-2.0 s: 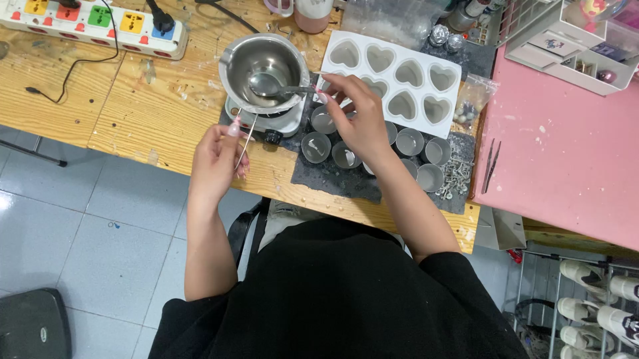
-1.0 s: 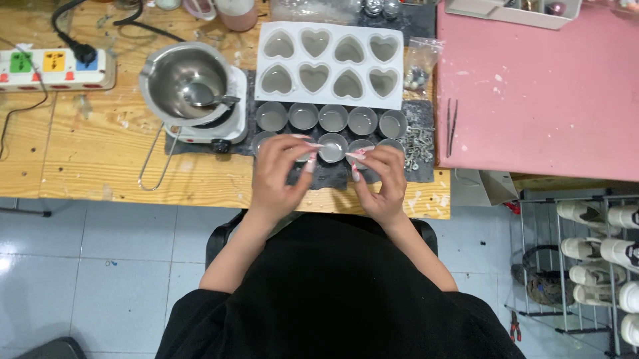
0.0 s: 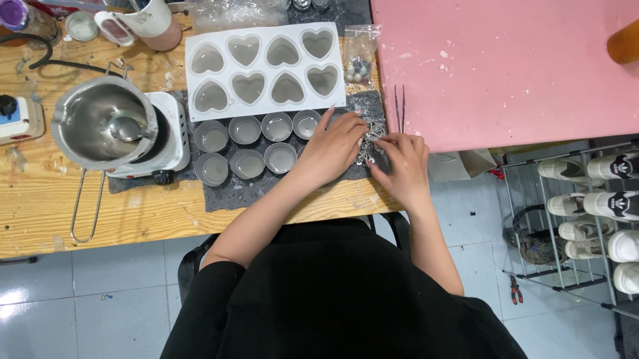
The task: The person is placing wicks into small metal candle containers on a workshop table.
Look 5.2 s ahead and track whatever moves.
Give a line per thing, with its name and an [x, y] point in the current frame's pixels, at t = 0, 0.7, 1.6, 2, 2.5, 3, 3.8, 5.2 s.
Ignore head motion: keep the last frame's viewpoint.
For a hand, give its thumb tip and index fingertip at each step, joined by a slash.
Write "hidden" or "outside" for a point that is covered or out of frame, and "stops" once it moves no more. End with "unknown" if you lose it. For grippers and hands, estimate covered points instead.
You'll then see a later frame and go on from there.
short wick with metal tab: hidden hidden [377, 137] [369, 137] [364, 132] [352, 124] [302, 102] [330, 112]
left hand: [356, 147]/[365, 130] [359, 139]/[364, 128] [372, 132]/[366, 129] [363, 140]/[358, 138] [358, 133]/[360, 144] [344, 127]/[348, 131] [299, 109]/[312, 123] [319, 110]/[333, 122]
right hand: [371, 165]/[376, 143] [372, 146]/[377, 135] [374, 147]/[381, 134] [365, 152]/[367, 143] [375, 136]/[368, 146] [365, 120]/[354, 133] [365, 84]/[354, 91] [333, 116]/[341, 112]

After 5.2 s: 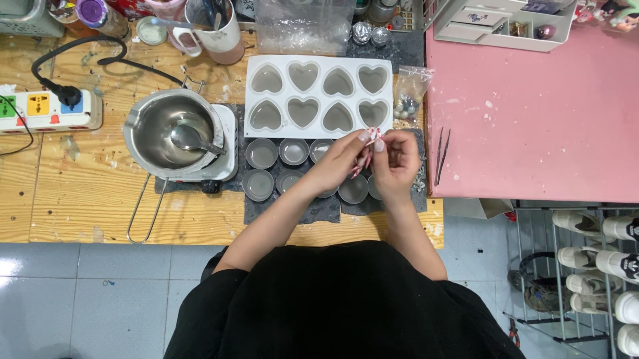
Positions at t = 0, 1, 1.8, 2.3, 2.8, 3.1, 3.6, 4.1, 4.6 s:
short wick with metal tab: [373, 138] [413, 164] [401, 168] [398, 163] [406, 171] [405, 172] [386, 208] [367, 223] [347, 222]
left hand: [364, 134]/[374, 147] [400, 168]/[400, 171] [397, 176]/[413, 154] [389, 166]/[395, 145] [397, 183]/[407, 166] [395, 178]/[399, 168] [376, 216]/[379, 203] [363, 230]/[362, 221] [347, 226]/[345, 216]
right hand: [377, 142]/[385, 140] [425, 164]/[426, 160] [404, 172]/[405, 174] [404, 166]/[403, 172] [417, 163]/[416, 171] [410, 171]/[415, 174] [393, 212]/[399, 208] [370, 225]/[375, 221] [361, 218]/[363, 214]

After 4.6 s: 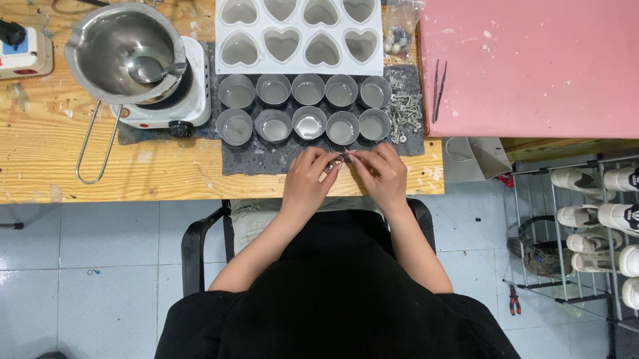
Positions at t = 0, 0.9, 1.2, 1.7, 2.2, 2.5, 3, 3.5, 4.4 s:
short wick with metal tab: hidden hidden [401, 131] [418, 113] [389, 136] [383, 138] [380, 142] [379, 141] [382, 160]
left hand: [338, 168]/[336, 156] [337, 162]/[336, 148] [339, 163]/[338, 149] [350, 152]/[350, 135] [383, 144]/[379, 142] [377, 142]/[372, 143] [374, 138]/[370, 141] [374, 137]/[366, 134] [375, 168]/[373, 158]
right hand: [353, 158]/[355, 152] [392, 139]/[399, 125] [396, 136]/[402, 125] [422, 118]/[430, 114] [396, 139]/[397, 135] [393, 141]/[395, 136] [385, 149]/[392, 141] [388, 144]/[390, 140] [390, 164]/[395, 155]

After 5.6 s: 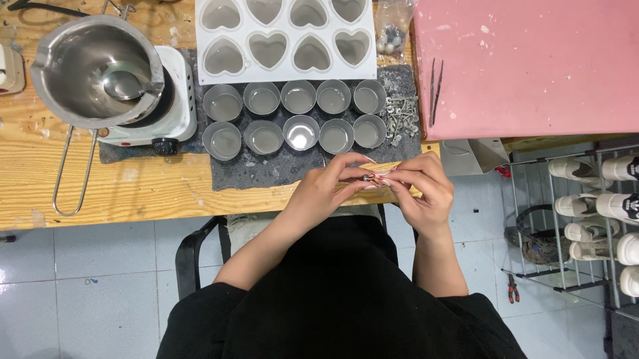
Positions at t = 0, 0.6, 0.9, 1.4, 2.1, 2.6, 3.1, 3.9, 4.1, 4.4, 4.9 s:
short wick with metal tab: hidden hidden hidden hidden hidden hidden hidden hidden hidden [328, 161] [340, 168]
short wick with metal tab: [370, 178] [371, 170] [379, 140] [369, 130] stops
left hand: [366, 185]/[360, 160] [364, 179]/[361, 142] [356, 161]/[353, 136] [361, 158]/[356, 127] [367, 152]/[361, 118] [367, 151]/[362, 118] [369, 151]/[362, 119] [333, 156]/[331, 129] [316, 167]/[314, 147] [317, 174]/[314, 154] [323, 181]/[322, 166]
right hand: [384, 179]/[390, 173] [387, 170]/[392, 166] [391, 147]/[395, 139] [376, 134]/[379, 129] [375, 136]/[376, 129] [374, 135]/[372, 127] [376, 134]/[371, 126] [382, 148]/[382, 137] [352, 172]/[359, 158] [343, 163]/[351, 157] [358, 170]/[365, 163]

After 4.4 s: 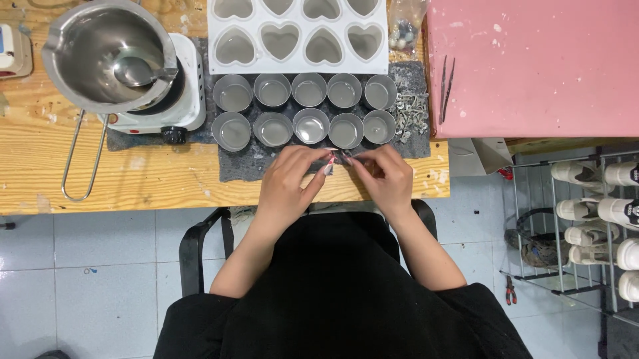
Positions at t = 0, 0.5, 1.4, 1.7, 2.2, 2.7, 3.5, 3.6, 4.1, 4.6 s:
short wick with metal tab: [337, 159] [348, 167] [351, 179] [351, 182] [358, 169] [346, 135] stops
left hand: [326, 171]/[325, 151] [331, 178]/[331, 163] [343, 179]/[346, 177] [342, 177]/[343, 185] [346, 172]/[349, 171] [350, 167]/[334, 130] [354, 161]/[338, 123] stops
right hand: [352, 161]/[360, 155] [366, 169]/[373, 162] [357, 182]/[363, 178] [357, 188]/[364, 181] [371, 172]/[374, 167] [358, 139]/[358, 130] [352, 141]/[349, 135] stops

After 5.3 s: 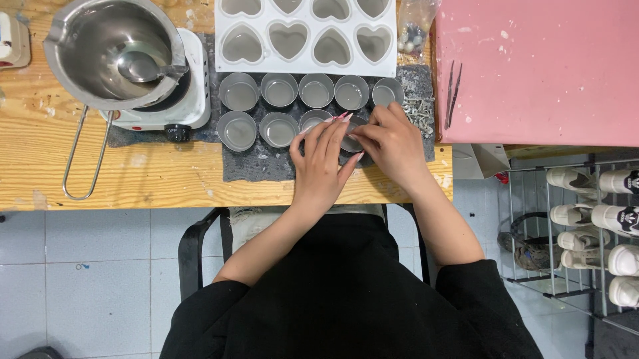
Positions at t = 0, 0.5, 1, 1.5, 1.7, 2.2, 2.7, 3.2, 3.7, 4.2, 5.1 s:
short wick with metal tab: hidden hidden hidden [411, 131] [420, 127] [409, 136] [393, 147] [388, 152] [380, 154] [359, 156] [366, 154]
left hand: [359, 157]/[343, 121] [361, 160]/[349, 120] [376, 159]/[378, 133] [391, 159]/[400, 129] [393, 154]/[400, 124] [399, 147]/[394, 138] [388, 149]/[381, 151] [387, 164]/[375, 159] [379, 161]/[374, 159] [360, 154]/[367, 159] [361, 161]/[356, 169]
right hand: [355, 140]/[358, 133] [392, 131]/[389, 128] [427, 141]/[430, 136] [415, 136]/[419, 130] [424, 132]/[428, 129] [416, 140]/[415, 136] [396, 157]/[395, 143] [388, 158]/[379, 156] [382, 162]/[375, 164] [421, 158]/[411, 169] [370, 157]/[369, 157]

